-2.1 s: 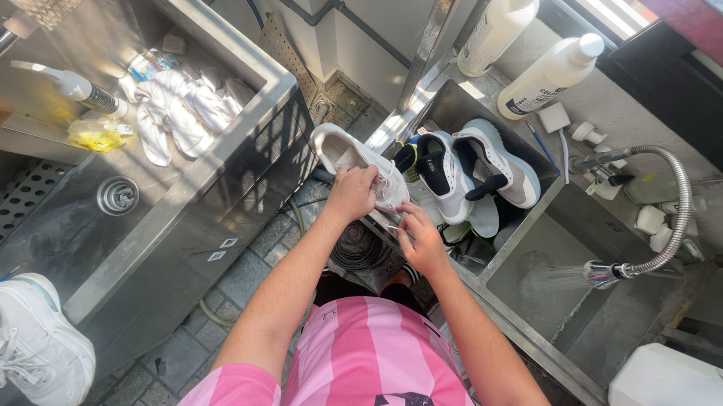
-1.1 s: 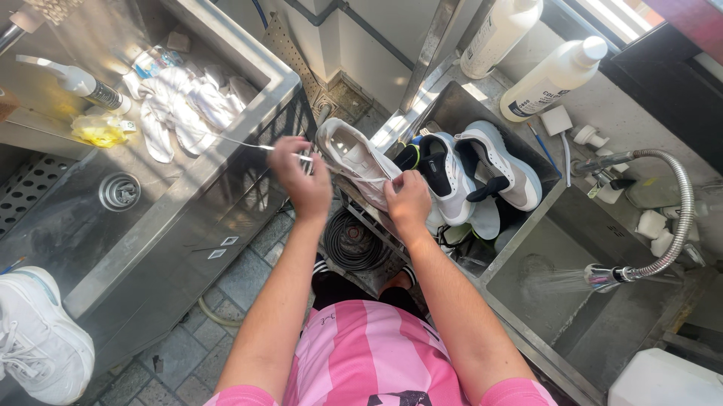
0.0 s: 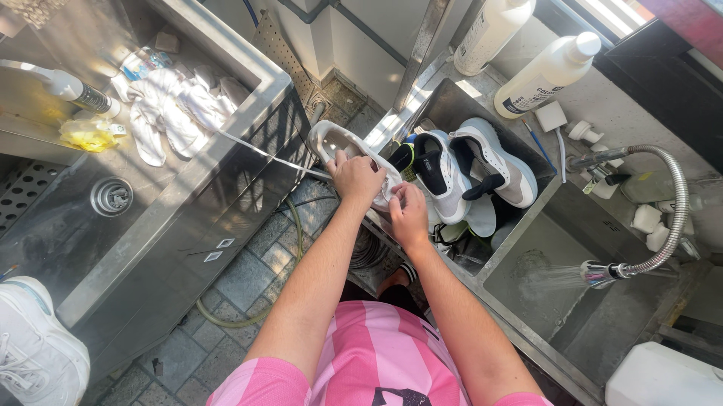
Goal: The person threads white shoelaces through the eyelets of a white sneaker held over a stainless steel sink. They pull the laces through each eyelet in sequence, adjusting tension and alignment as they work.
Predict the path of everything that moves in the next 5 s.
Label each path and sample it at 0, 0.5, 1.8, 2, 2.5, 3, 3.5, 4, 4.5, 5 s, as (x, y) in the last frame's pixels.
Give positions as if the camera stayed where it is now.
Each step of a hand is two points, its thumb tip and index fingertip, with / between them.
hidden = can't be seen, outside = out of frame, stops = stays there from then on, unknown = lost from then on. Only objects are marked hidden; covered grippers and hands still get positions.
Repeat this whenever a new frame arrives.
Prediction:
white sneaker: (354, 161) (357, 164) (358, 168) (360, 167) (359, 167) (358, 169) (363, 167) (369, 175) (383, 222) (381, 225)
white shoelace: (311, 171) (341, 182) (456, 234) (421, 193) (408, 188) (545, 218) (602, 234) (472, 197) (472, 217) (472, 217)
left hand: (384, 170)/(372, 170) (383, 169)/(371, 172) (383, 173)/(370, 173) (385, 174)/(372, 174) (385, 175)/(373, 177) (384, 176)/(372, 178) (385, 177)/(366, 176) (371, 188)/(370, 187) (376, 257)/(373, 246) (386, 226)/(368, 208)
right hand: (392, 195)/(397, 193) (415, 196)/(417, 200) (532, 242)/(540, 248) (434, 196)/(440, 187) (438, 182)/(435, 183) (667, 243)/(655, 229) (666, 238)/(652, 233) (487, 172)/(499, 158) (403, 205)/(397, 188) (404, 209)/(398, 195)

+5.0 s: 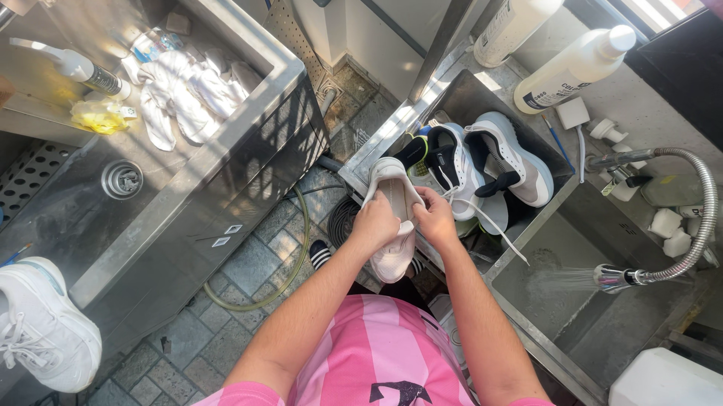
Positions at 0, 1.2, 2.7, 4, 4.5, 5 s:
white sneaker: (391, 220) (380, 214) (404, 206) (413, 217) (456, 213) (456, 213)
white sneaker: (44, 325) (44, 325) (44, 325) (44, 325) (206, 242) (399, 199)
white shoelace: (23, 342) (23, 342) (23, 342) (23, 342) (195, 266) (398, 204)
left hand: (397, 221)/(378, 203) (381, 213)/(376, 201) (403, 192)/(406, 187) (120, 366)/(141, 358) (230, 291)/(218, 274) (410, 260)/(387, 234)
right hand: (415, 205)/(410, 190) (396, 223)/(418, 196) (431, 219)/(455, 194) (398, 202)/(409, 209) (368, 207)/(370, 210) (406, 223)/(418, 192)

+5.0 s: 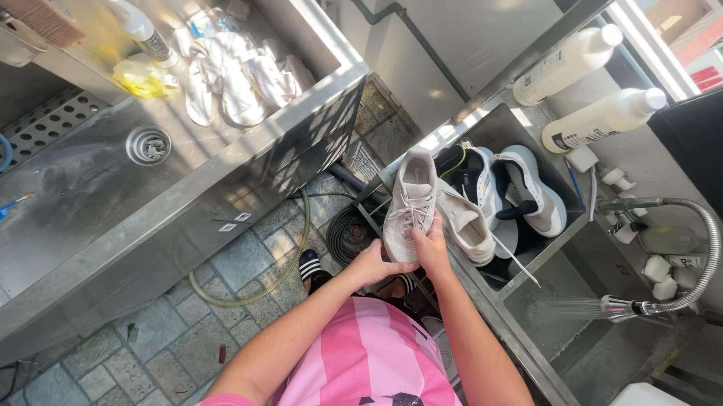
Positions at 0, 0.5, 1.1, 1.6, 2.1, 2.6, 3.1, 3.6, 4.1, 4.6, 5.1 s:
white shoelace: (412, 210) (427, 200) (448, 204) (444, 210) (422, 201) (426, 203) (428, 204) (458, 201) (433, 202) (434, 207) (384, 190)
left hand: (411, 268)/(389, 240) (411, 211)/(406, 193) (416, 214)/(413, 198) (417, 211)/(415, 199) (411, 200)/(410, 193) (414, 202)/(413, 194) (413, 204)/(415, 197) (411, 205)/(410, 196) (413, 211)/(405, 198) (442, 228)/(438, 227) (264, 164)/(286, 194)
right hand: (411, 231)/(425, 204) (425, 214)/(438, 190) (484, 221)/(488, 221) (483, 245)/(484, 242) (425, 207)/(427, 198) (427, 209)/(429, 209) (442, 210)/(441, 212) (574, 242)/(572, 244) (456, 221)/(459, 211) (440, 184)/(444, 180) (431, 195)/(437, 188)

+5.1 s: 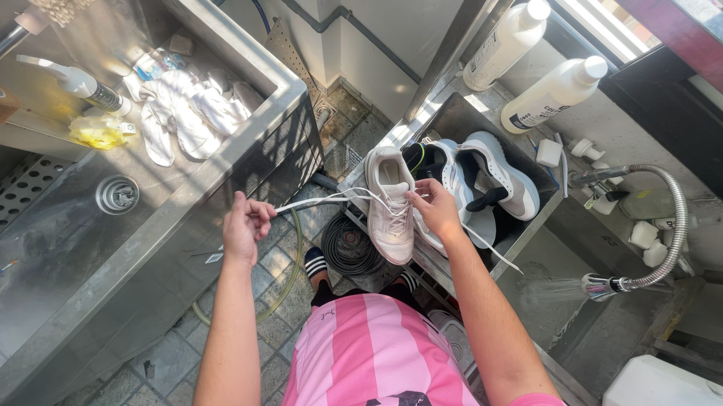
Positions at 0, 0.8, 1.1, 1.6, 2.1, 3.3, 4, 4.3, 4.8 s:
white shoelace: (356, 198) (389, 207) (393, 201) (392, 204) (397, 197) (394, 209) (421, 202) (388, 191) (399, 206)
left hand: (236, 191)/(263, 215) (375, 200)/(380, 189) (369, 207)/(373, 193) (375, 214)/(382, 191) (358, 206)/(376, 188) (377, 207)/(376, 199) (419, 202)/(413, 193) (348, 163)/(353, 184) (392, 188)/(384, 178)
right hand: (408, 195)/(414, 187) (385, 197)/(386, 196) (421, 176)/(419, 178) (392, 197)/(389, 183) (419, 174)/(422, 173) (408, 172)/(409, 172) (456, 181)/(451, 175) (423, 189)/(426, 188) (422, 197)/(418, 195)

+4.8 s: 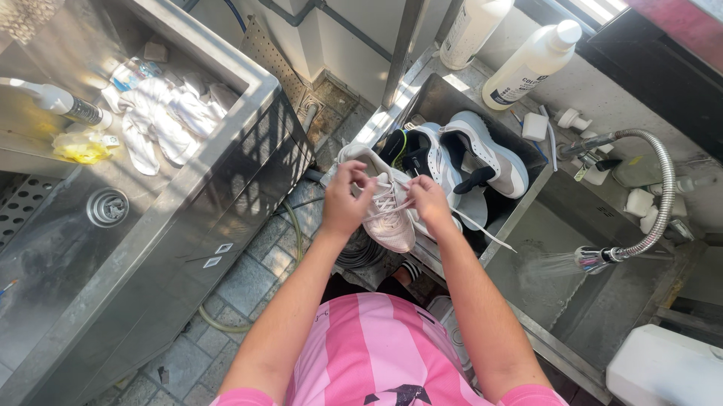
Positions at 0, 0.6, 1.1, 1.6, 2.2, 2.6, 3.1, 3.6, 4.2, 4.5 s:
white shoelace: (381, 198) (387, 199) (381, 195) (371, 198) (352, 197) (344, 201) (378, 197) (379, 194) (381, 200) (373, 199)
left hand: (373, 181)/(364, 171) (385, 191)/(382, 189) (380, 195)/(372, 193) (337, 194)/(344, 208) (298, 189)/(302, 198) (280, 181)/(287, 184) (370, 203)/(372, 198) (383, 198)/(381, 193) (373, 214)/(373, 208) (339, 201)/(347, 215)
right hand: (409, 188)/(404, 186) (396, 189)/(385, 178) (385, 196)/(385, 182) (389, 196)/(394, 183) (387, 197)/(391, 184) (384, 197)/(385, 179) (389, 199)/(391, 195) (388, 203)/(399, 185) (394, 197)/(401, 183) (396, 196)/(403, 183)

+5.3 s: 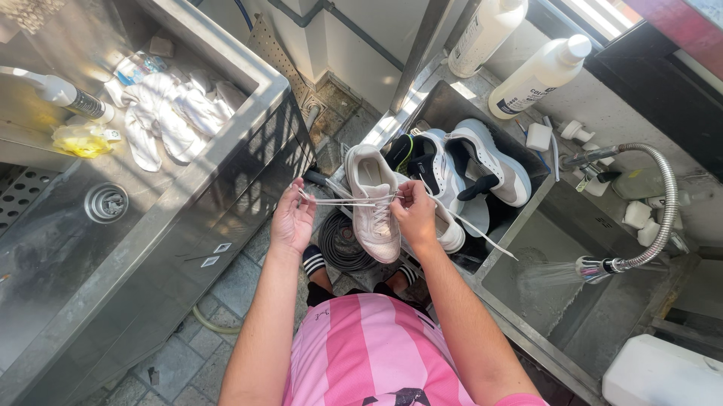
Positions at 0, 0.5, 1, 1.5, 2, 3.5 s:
white shoelace: (352, 202) (364, 204) (371, 205) (368, 209) (361, 205) (367, 200)
left hand: (291, 187)/(294, 181) (348, 204)/(330, 200) (368, 205)/(360, 203) (351, 204)/(357, 205) (327, 202)/(334, 208) (354, 203)/(351, 188)
right hand: (395, 199)/(401, 189) (395, 199)/(401, 190) (394, 199)/(400, 192) (387, 201)/(391, 192) (406, 200)/(407, 190) (370, 204)/(370, 196)

